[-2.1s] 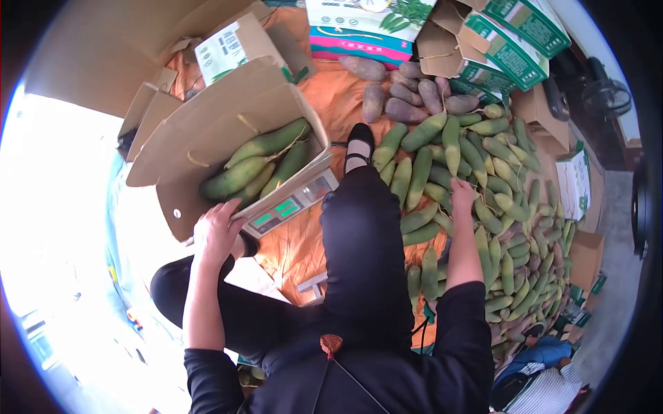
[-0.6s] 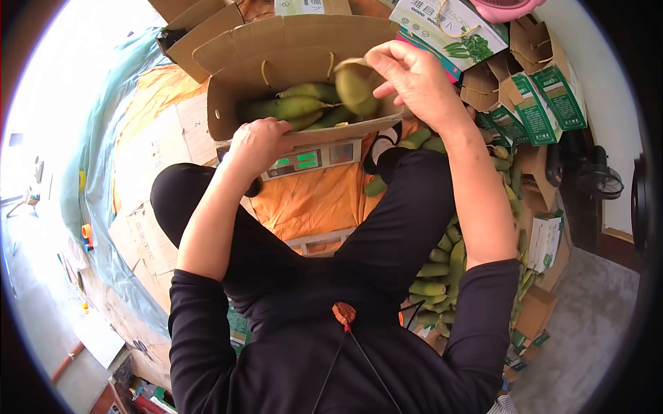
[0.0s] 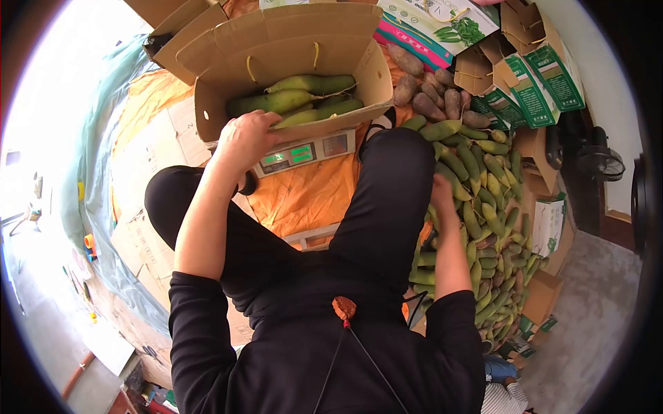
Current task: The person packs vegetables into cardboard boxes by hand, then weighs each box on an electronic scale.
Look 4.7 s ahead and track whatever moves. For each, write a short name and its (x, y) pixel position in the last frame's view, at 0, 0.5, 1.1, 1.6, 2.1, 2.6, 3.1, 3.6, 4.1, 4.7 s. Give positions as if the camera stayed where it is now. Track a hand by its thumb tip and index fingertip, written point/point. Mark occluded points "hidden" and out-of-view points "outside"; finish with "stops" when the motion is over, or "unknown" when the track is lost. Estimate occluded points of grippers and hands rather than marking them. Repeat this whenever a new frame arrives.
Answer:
left hand: (275, 138)/(275, 120) (276, 138)/(276, 120) (275, 128)/(274, 111) (272, 122)/(271, 107) (271, 120)/(274, 106) (274, 121)/(277, 108) (280, 120)/(277, 106) (278, 123)/(273, 111) stops
right hand: (424, 177)/(422, 177) (410, 200)/(405, 204) (432, 176)/(429, 176) (387, 204)/(388, 206) (387, 190)/(389, 190) (397, 205)/(397, 198) (383, 205)/(383, 201) (379, 205)/(377, 201) (384, 207)/(381, 202) (458, 183)/(470, 175)

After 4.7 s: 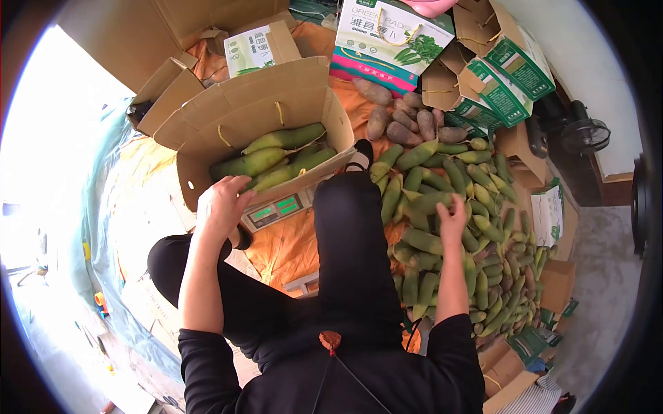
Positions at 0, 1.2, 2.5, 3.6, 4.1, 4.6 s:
cardboard box with yellow handles: (261, 140) (261, 140) (261, 137) (179, 327) (250, 357) (224, 386)
green radish: (427, 204) (280, 158) (280, 158) (280, 158) (280, 158) hidden
left hand: (251, 194)/(246, 180) (246, 198)/(242, 183) (185, 165)/(185, 176) (164, 370)/(167, 370) (225, 398)/(226, 398) outside/(167, 413)
right hand: (439, 206)/(450, 195) (351, 121)/(353, 114) (331, 103)/(328, 104) (174, 308)/(170, 279) (185, 348)/(181, 335) (150, 284)/(144, 271)

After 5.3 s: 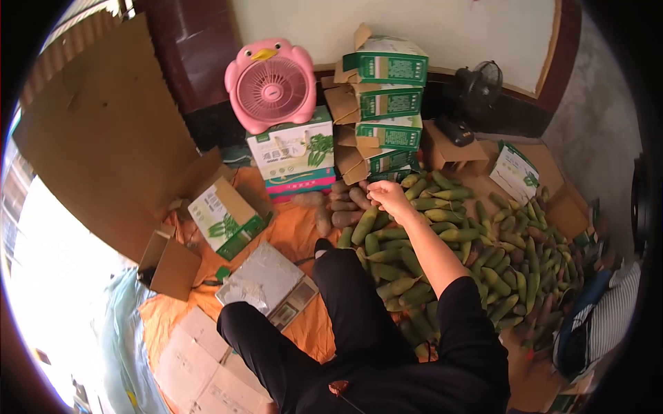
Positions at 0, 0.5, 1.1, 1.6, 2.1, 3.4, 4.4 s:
green and white cardboard box with yellow handles: (385, 62) (385, 62) (398, 61) (432, 70) (471, 248) (446, 193) (189, 214)
left hand: (265, 397)/(261, 394) (247, 276)/(243, 260) (253, 273)/(252, 261) (255, 284)/(256, 275) (248, 293)/(249, 285) (254, 286)/(255, 275) (206, 245)/(201, 232)
right hand: (369, 193)/(366, 190) (336, 111)/(343, 98) (358, 72)/(374, 64) (454, 75)/(460, 73) (507, 268)/(505, 258) (501, 258)/(498, 254) (326, 273)/(324, 254)

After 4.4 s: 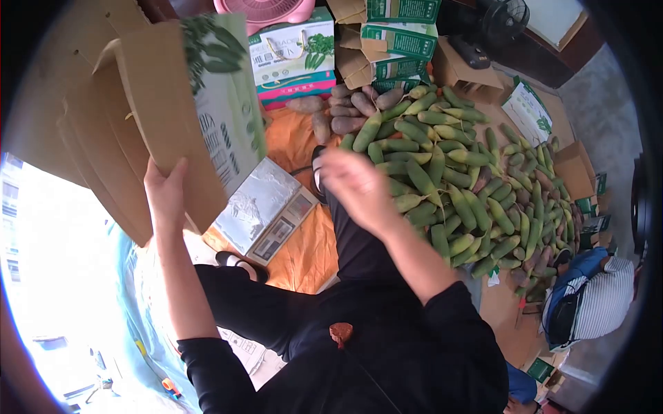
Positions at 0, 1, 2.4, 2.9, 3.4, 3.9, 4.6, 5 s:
green and white cardboard box with yellow handles: (166, 129) (239, 180) (234, 178) (243, 180) (247, 179) (231, 184) (221, 187) (217, 189)
green radish: (423, 181) (423, 181) (423, 181) (423, 181) (422, 185) (417, 187) (390, 139) (218, 182)
left hand: (177, 157)/(172, 143) (242, 217)/(239, 210) (240, 217)/(238, 208) (243, 217)/(240, 212) stops
right hand: (328, 180)/(326, 156) (422, 195)/(421, 197) (226, 194)/(226, 189) (425, 174)/(426, 172) (441, 205)/(448, 204) (427, 203)/(438, 196) (408, 150)/(407, 153) (223, 170)/(235, 165)

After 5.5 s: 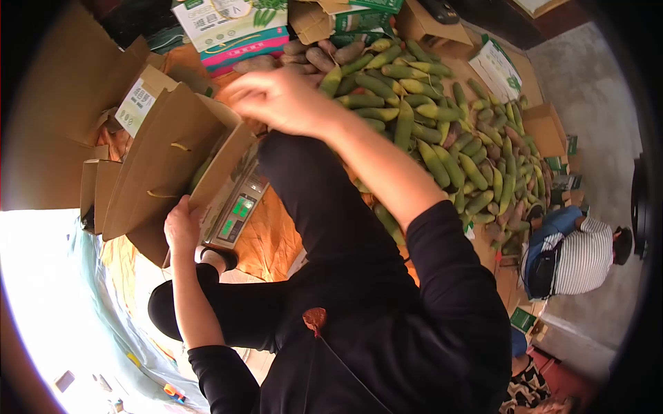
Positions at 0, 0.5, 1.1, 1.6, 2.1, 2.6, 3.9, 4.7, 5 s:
green and white cardboard box with yellow handles: (181, 174) (184, 172) (176, 172) (172, 172) (168, 178) (180, 170) (175, 171) (176, 171) (167, 181)
green radish: (387, 175) (387, 175) (402, 135) (235, 80) (202, 148) hidden (210, 152) hidden hidden
green radish: (363, 150) (363, 150) (363, 150) (363, 150) (363, 150) (363, 150) (348, 141) (151, 197) (189, 192)
right hand: (239, 110)/(229, 98) (384, 181)/(374, 171) (401, 146)/(404, 124) (260, 71)/(268, 26) (191, 135)/(197, 107) (365, 103)/(368, 95) (358, 160)/(360, 136) (158, 208)/(142, 190) (211, 156)/(207, 150)

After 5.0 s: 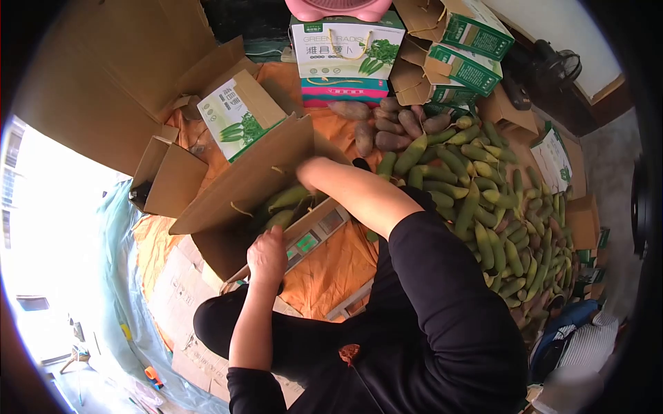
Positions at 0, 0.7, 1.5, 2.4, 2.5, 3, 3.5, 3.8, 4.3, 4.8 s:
green and white cardboard box with yellow handles: (259, 202) (270, 194) (284, 196) (270, 193) (270, 193) (270, 193) (281, 200) (281, 199) (280, 197) (270, 198)
green radish: (437, 200) (437, 200) (440, 198) (417, 148) (404, 133) hidden hidden hidden hidden hidden
green radish: (441, 254) (441, 254) (441, 254) (441, 254) (441, 254) (441, 254) (441, 254) (444, 256) (443, 251) (455, 206)
left hand: (281, 242)/(276, 240) (281, 238)/(275, 235) (282, 239)/(277, 232) (283, 237)/(276, 235) (283, 237)/(275, 234) (283, 238)/(276, 228) (286, 239)/(280, 228) (284, 239)/(279, 229) (286, 241)/(276, 229) (259, 259)/(256, 257)
right hand: (306, 192)/(301, 183) (286, 180)/(284, 177) (437, 210)/(438, 203) (418, 167)/(424, 141) (405, 155)/(409, 122) (337, 183)/(340, 160) (463, 269)/(465, 264) (434, 271)/(438, 262) (419, 266)/(418, 264) (477, 203)/(470, 196)

